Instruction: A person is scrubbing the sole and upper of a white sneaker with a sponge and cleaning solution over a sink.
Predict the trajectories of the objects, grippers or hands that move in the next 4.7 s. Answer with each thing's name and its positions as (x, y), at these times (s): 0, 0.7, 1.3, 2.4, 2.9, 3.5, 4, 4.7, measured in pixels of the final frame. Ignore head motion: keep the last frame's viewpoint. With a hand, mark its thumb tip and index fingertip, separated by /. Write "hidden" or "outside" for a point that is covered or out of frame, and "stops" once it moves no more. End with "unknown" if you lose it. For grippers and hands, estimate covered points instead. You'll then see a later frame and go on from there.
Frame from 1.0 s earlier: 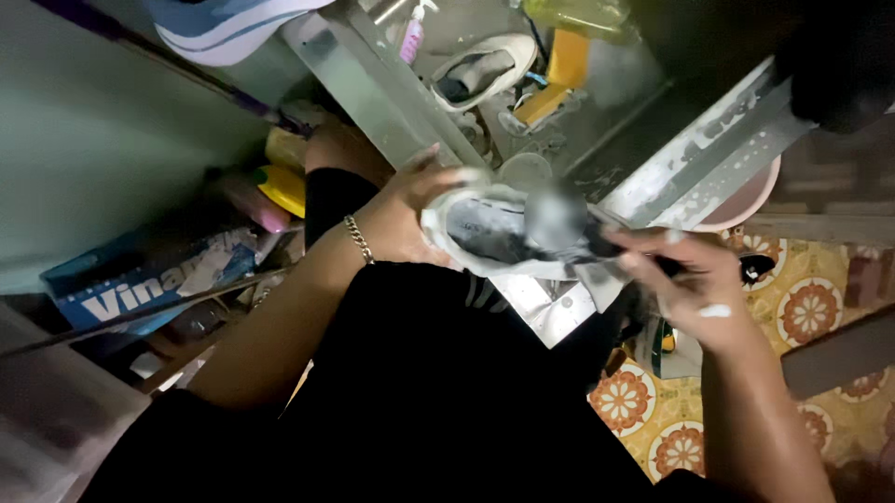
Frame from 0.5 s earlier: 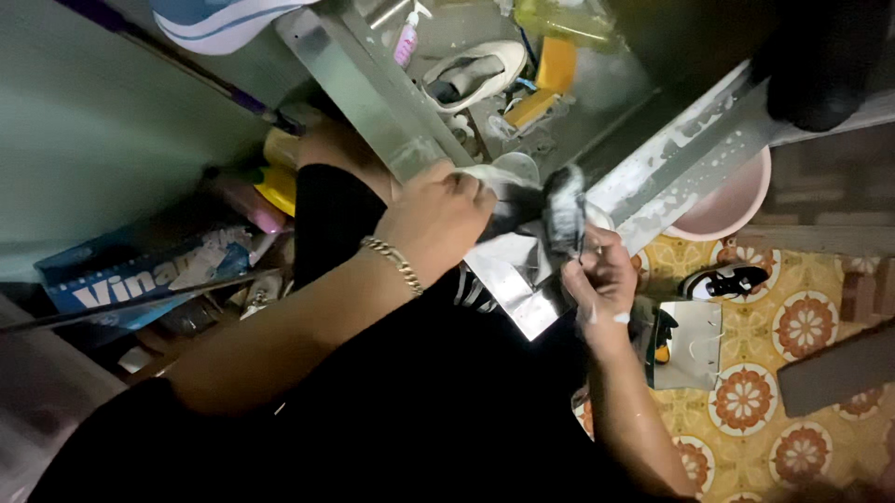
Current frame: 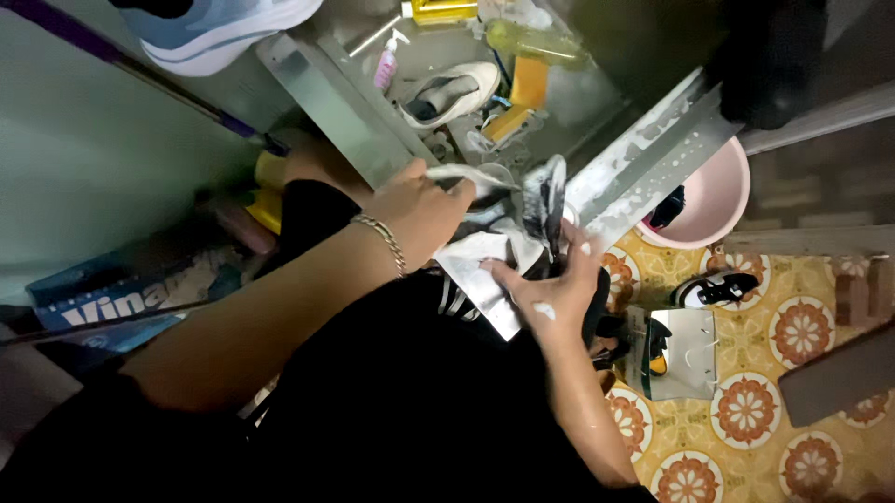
white sneaker: (496, 231) (460, 204) (456, 193) (490, 254) stops
black scrub brush: (547, 203) (528, 193) (522, 190) (506, 145) (537, 126) (539, 132) (493, 152) (534, 132)
green and white insole: (482, 193) (441, 46) (433, 44) stops
left hand: (444, 215)/(451, 195) outside/(389, 42) (413, 132)/(404, 108) (493, 169)/(491, 158) (497, 166)/(495, 154) (495, 160)/(490, 151) stops
right hand: (489, 266)/(560, 220) (482, 254)/(547, 198) (478, 261)/(541, 202) (532, 137)/(545, 132) (544, 128)/(552, 127) (545, 131)/(556, 127) (515, 148)/(528, 139) (540, 128)/(549, 127)

